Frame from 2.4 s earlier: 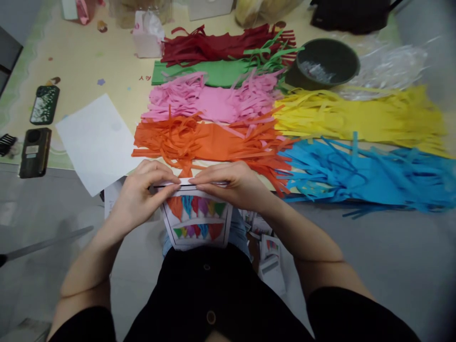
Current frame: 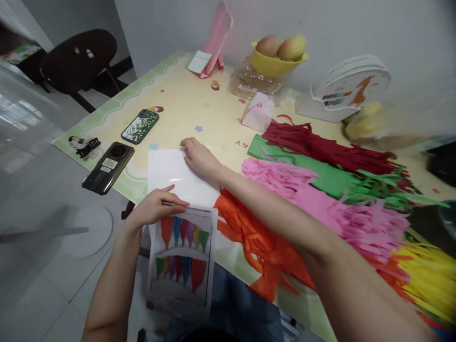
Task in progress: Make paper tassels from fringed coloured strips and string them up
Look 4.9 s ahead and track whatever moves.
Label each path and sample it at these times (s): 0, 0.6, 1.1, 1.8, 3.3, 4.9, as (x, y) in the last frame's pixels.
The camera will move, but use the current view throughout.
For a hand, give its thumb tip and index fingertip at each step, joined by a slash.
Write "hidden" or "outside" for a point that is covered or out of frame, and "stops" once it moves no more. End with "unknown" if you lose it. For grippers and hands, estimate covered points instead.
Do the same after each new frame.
tassel packet with printed picture card: (182, 258) (181, 257) (182, 255) outside outside outside
left hand: (186, 211)/(189, 208) (186, 210)/(189, 208) (183, 204)/(184, 200) (302, 338)/(290, 311) outside outside
right hand: (190, 156)/(180, 147) (183, 154)/(170, 149) (187, 136)/(185, 126) outside outside outside

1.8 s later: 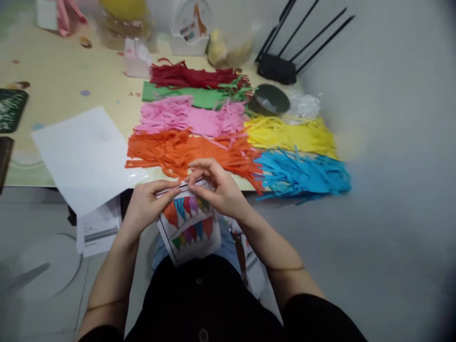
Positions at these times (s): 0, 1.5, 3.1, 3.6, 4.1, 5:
tassel packet with printed picture card: (188, 223) (232, 228) (322, 238) hidden hidden hidden
left hand: (180, 190)/(180, 185) (215, 197)/(219, 185) (242, 209)/(240, 194) unknown
right hand: (189, 188)/(189, 168) (230, 191)/(227, 191) (339, 248)/(325, 241) unknown

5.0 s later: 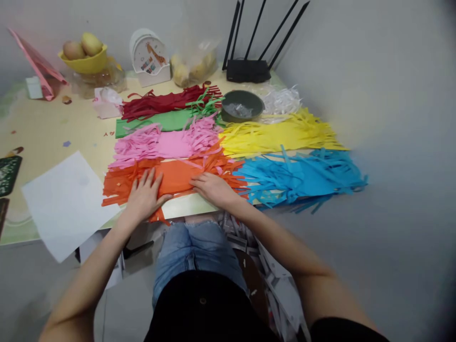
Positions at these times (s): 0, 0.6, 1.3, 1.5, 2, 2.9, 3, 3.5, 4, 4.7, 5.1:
left hand: (170, 193)/(162, 174) (180, 192)/(179, 186) (171, 184)/(172, 185) (168, 173)/(169, 172) (164, 160)/(165, 158) (169, 174)/(171, 172) (166, 172)/(168, 170) (164, 160)/(161, 162) (166, 166)/(168, 166) (162, 160)/(162, 161) (161, 157)/(163, 157)
right hand: (194, 187)/(189, 185) (193, 185)/(192, 185) (190, 186)/(191, 180) (190, 173)/(191, 173) (187, 161)/(190, 159) (187, 169)/(184, 168) (189, 165)/(188, 166) (185, 158)/(188, 156) (181, 162)/(180, 163) (187, 156)/(186, 155) (189, 154)/(185, 152)

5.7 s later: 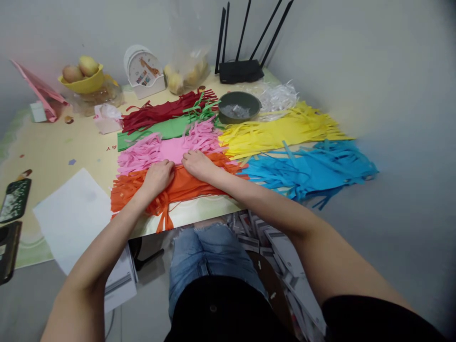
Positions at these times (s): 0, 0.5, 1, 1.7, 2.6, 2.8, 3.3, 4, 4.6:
orange fringed paper tassel: hidden hidden hidden (170, 167) outside (153, 221) (178, 212) (183, 233) (182, 233)
left hand: (172, 171)/(172, 169) (174, 168)/(174, 168) (173, 169)/(174, 167) (168, 163)/(169, 165) (55, 233)/(53, 233) (150, 232)/(141, 238) (160, 230)/(166, 231) (176, 240)/(177, 244) (174, 240)/(177, 249)
right hand: (186, 164)/(184, 164) (183, 164)/(181, 164) (182, 163)/(180, 162) (178, 177)/(173, 174) (189, 158)/(189, 173) (167, 230)/(172, 224) (202, 234)/(198, 223) (196, 241)/(195, 243) (194, 233)/(194, 233)

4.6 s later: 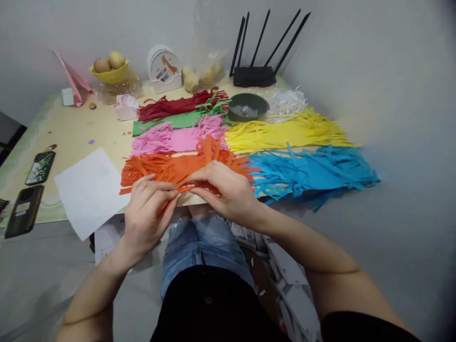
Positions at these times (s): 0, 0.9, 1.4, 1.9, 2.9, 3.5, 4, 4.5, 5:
orange fringed paper tassel: (182, 189) (183, 189) (181, 180) (180, 180) (177, 180) (204, 179) (218, 179) (215, 181) (193, 172)
left hand: (175, 197)/(176, 201) (175, 195)/(176, 198) (175, 188)/(180, 181) (176, 183)/(179, 179) (171, 176)/(175, 170) unknown
right hand: (192, 189)/(192, 189) (192, 193)/(191, 195) (189, 182)/(185, 182) (187, 180)/(185, 183) (176, 175)/(177, 176) (246, 92)/(245, 98) (230, 110)/(233, 108) (246, 91)/(243, 91) (188, 156)/(190, 155)

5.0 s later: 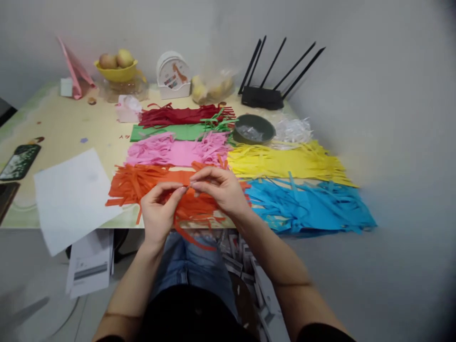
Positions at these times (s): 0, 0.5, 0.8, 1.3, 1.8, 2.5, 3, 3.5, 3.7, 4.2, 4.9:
orange fringed paper tassel: (191, 202) (146, 238) (150, 236) (154, 236) (151, 238) (147, 241) (140, 239) outside (3, 211) (24, 206) (24, 206)
left hand: (185, 187)/(181, 187) (164, 208)/(166, 206) (161, 211)/(160, 210) (168, 212)/(166, 211) (170, 215)/(168, 211) (166, 216)/(160, 217) (162, 214)/(162, 215) (11, 188)/(8, 186) (68, 196)/(61, 196) (183, 200)/(182, 197) (176, 187)/(178, 189)
right hand: (189, 188)/(190, 182) (161, 206)/(166, 203) (161, 210)/(165, 207) (164, 213)/(168, 210) (167, 209)/(170, 209) (168, 204)/(171, 209) (163, 204)/(164, 210) (182, 193)/(179, 193) (194, 186)/(190, 184) (193, 195)/(192, 197) (185, 198)/(183, 190)

